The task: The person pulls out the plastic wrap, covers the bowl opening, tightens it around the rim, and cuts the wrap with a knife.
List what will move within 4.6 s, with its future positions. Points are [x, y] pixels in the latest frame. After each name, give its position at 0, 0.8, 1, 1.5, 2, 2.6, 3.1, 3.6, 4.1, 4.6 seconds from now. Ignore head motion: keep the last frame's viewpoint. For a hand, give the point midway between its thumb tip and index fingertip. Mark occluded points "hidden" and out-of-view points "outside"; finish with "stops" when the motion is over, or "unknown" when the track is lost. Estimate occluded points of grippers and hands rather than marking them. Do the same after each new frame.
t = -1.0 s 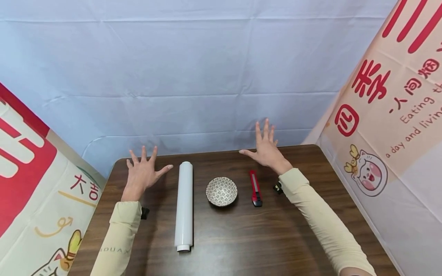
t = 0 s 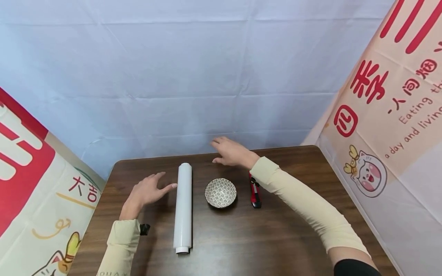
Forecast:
white roll of plastic wrap: [184, 207] [183, 207] [184, 208] [184, 209] [184, 208] [187, 196] [195, 181] [206, 176] [209, 173] [208, 171]
left hand: [175, 178] [184, 198] [187, 204] [190, 210] [190, 204] [187, 207] [185, 196] [188, 183] [185, 174] [182, 170]
right hand: [216, 152] [196, 171] [191, 173] [189, 182] [193, 178] [206, 168] [217, 162] [235, 166] [247, 163] [249, 163]

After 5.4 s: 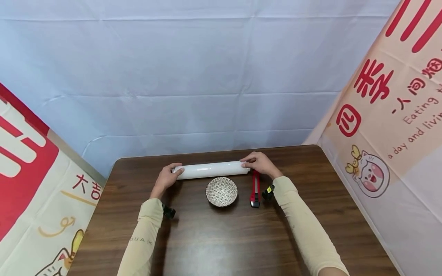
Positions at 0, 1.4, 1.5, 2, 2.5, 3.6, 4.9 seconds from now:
right hand: [246, 164] [251, 163] [251, 163] [249, 164] [249, 162] [247, 160] [246, 148]

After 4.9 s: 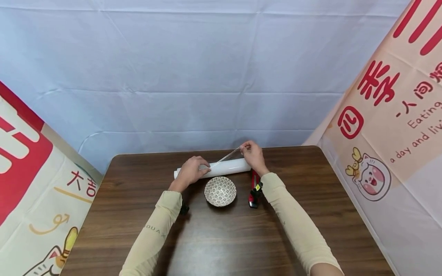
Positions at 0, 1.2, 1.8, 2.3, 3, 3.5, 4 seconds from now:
left hand: [215, 169] [200, 164] [193, 171] [194, 172] [189, 170] [187, 162] [186, 154]

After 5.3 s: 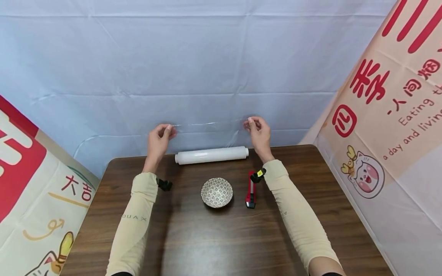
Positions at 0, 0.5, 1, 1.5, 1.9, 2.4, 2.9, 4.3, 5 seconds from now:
left hand: [179, 127] [177, 127] [177, 121] [171, 109] [169, 110] [165, 110] [166, 113] [170, 133] [169, 158]
right hand: [253, 120] [255, 120] [254, 113] [256, 99] [255, 97] [255, 96] [255, 101] [265, 126] [265, 151]

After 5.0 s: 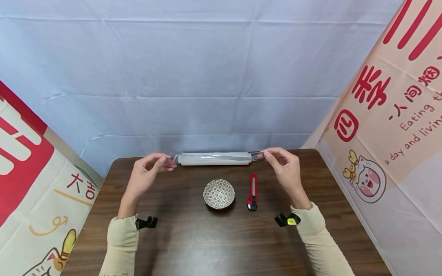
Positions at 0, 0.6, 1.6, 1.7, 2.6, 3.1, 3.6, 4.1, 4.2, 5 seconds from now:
left hand: [174, 159] [172, 180] [175, 209] [174, 212] [179, 227] [180, 228] [177, 213] [209, 202] [210, 200] [203, 194]
right hand: [268, 153] [267, 178] [268, 207] [268, 209] [258, 225] [261, 221] [251, 211] [241, 198] [240, 196] [241, 192]

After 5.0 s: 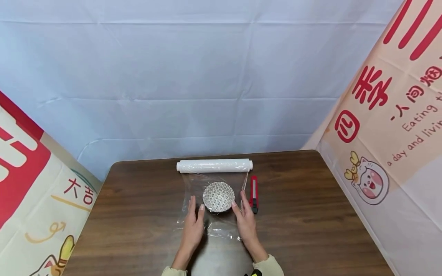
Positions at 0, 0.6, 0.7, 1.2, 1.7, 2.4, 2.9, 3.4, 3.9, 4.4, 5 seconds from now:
left hand: [203, 200] [202, 200] [201, 200] [207, 199] [209, 199] [206, 197] [211, 194] stops

